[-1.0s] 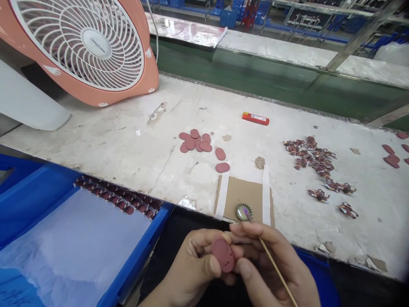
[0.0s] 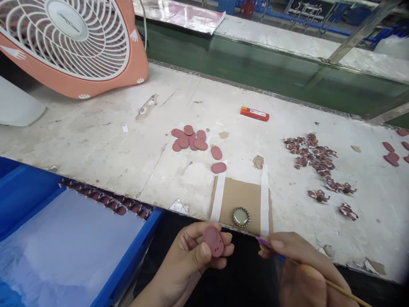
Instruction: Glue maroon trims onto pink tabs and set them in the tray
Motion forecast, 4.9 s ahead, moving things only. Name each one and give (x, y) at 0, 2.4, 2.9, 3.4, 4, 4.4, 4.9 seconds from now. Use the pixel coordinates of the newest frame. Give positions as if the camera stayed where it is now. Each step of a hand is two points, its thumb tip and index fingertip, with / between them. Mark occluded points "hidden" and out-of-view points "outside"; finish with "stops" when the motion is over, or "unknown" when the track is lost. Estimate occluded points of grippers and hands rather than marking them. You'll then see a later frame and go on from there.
wooden glue stick with purple tip: (310, 272) outside (349, 282) outside outside outside outside
pink oval tab: (213, 241) hidden hidden (227, 288) (213, 303) (211, 306) (209, 295)
small maroon trim: (319, 196) (319, 196) (298, 227) (260, 290) (232, 275) (233, 287) (223, 281)
right hand: (302, 262)/(273, 247) (376, 230)/(358, 210) (306, 249)/(303, 228) outside (233, 292)/(226, 282) outside/(228, 296) (223, 297)/(219, 294)

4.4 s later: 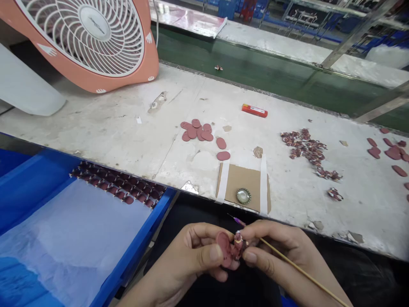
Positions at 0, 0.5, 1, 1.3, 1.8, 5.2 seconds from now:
wooden glue stick with purple tip: (286, 259) (277, 259) (271, 257) (272, 254) (272, 256) (240, 244)
pink oval tab: (224, 248) (221, 244) (221, 240) (220, 236) (219, 235) (202, 230)
small maroon trim: (238, 245) (230, 240) (227, 238) (227, 232) (226, 232) (205, 241)
left hand: (227, 249)/(233, 243) (219, 240)/(229, 246) (219, 235)/(228, 242) (220, 230)/(228, 237) (221, 226)/(228, 234) (204, 236)/(210, 225)
right hand: (239, 253)/(236, 245) (233, 243)/(229, 240) (236, 242)/(224, 244) (233, 238)/(225, 240) (233, 236)/(223, 238) (221, 239)/(208, 241)

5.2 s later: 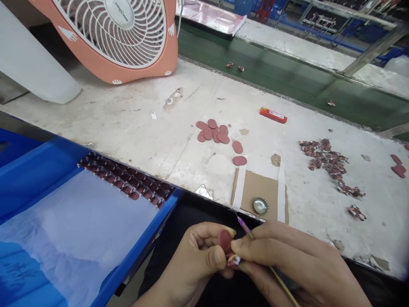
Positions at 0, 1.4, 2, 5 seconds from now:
wooden glue stick with purple tip: (270, 266) (313, 265) (271, 256) (312, 238)
pink oval tab: (226, 244) (232, 237) (236, 230) hidden
small maroon trim: (233, 259) (231, 236) (236, 242) hidden
pink oval tab: (240, 160) (240, 160) (240, 160) (210, 185)
left hand: (231, 253)/(232, 238) (226, 232)/(236, 227) (217, 235)/(215, 219) (207, 202)/(216, 183)
right hand: (245, 255)/(233, 257) (281, 246)/(271, 235) (247, 243)/(240, 239) (288, 227)/(290, 220)

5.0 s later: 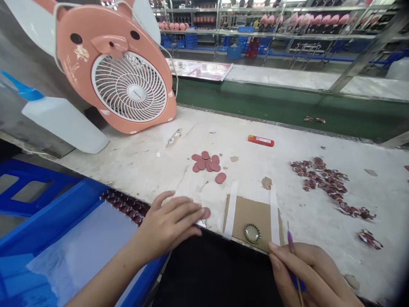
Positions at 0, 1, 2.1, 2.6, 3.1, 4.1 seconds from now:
wooden glue stick with purple tip: (296, 269) (289, 272) hidden (317, 278) (304, 282) (306, 278)
pink oval tab: (204, 213) (220, 249) (237, 250) (233, 246) (237, 246) (237, 247)
left hand: (201, 230)/(208, 211) (222, 258)/(217, 241) (241, 258)/(243, 246) (238, 248)/(238, 240) (242, 249)/(240, 240) (242, 251)/(241, 241)
right hand: (277, 257)/(271, 247) (268, 262)/(259, 238) unknown

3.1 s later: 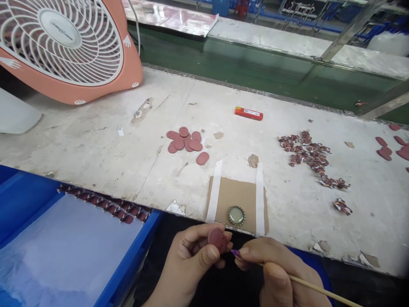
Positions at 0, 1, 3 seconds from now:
wooden glue stick with purple tip: (295, 279) (298, 276) outside
small maroon trim: (342, 206) (342, 206) (348, 245)
right hand: (268, 262)/(244, 257) (273, 262)/(247, 254) (352, 259)/(335, 241)

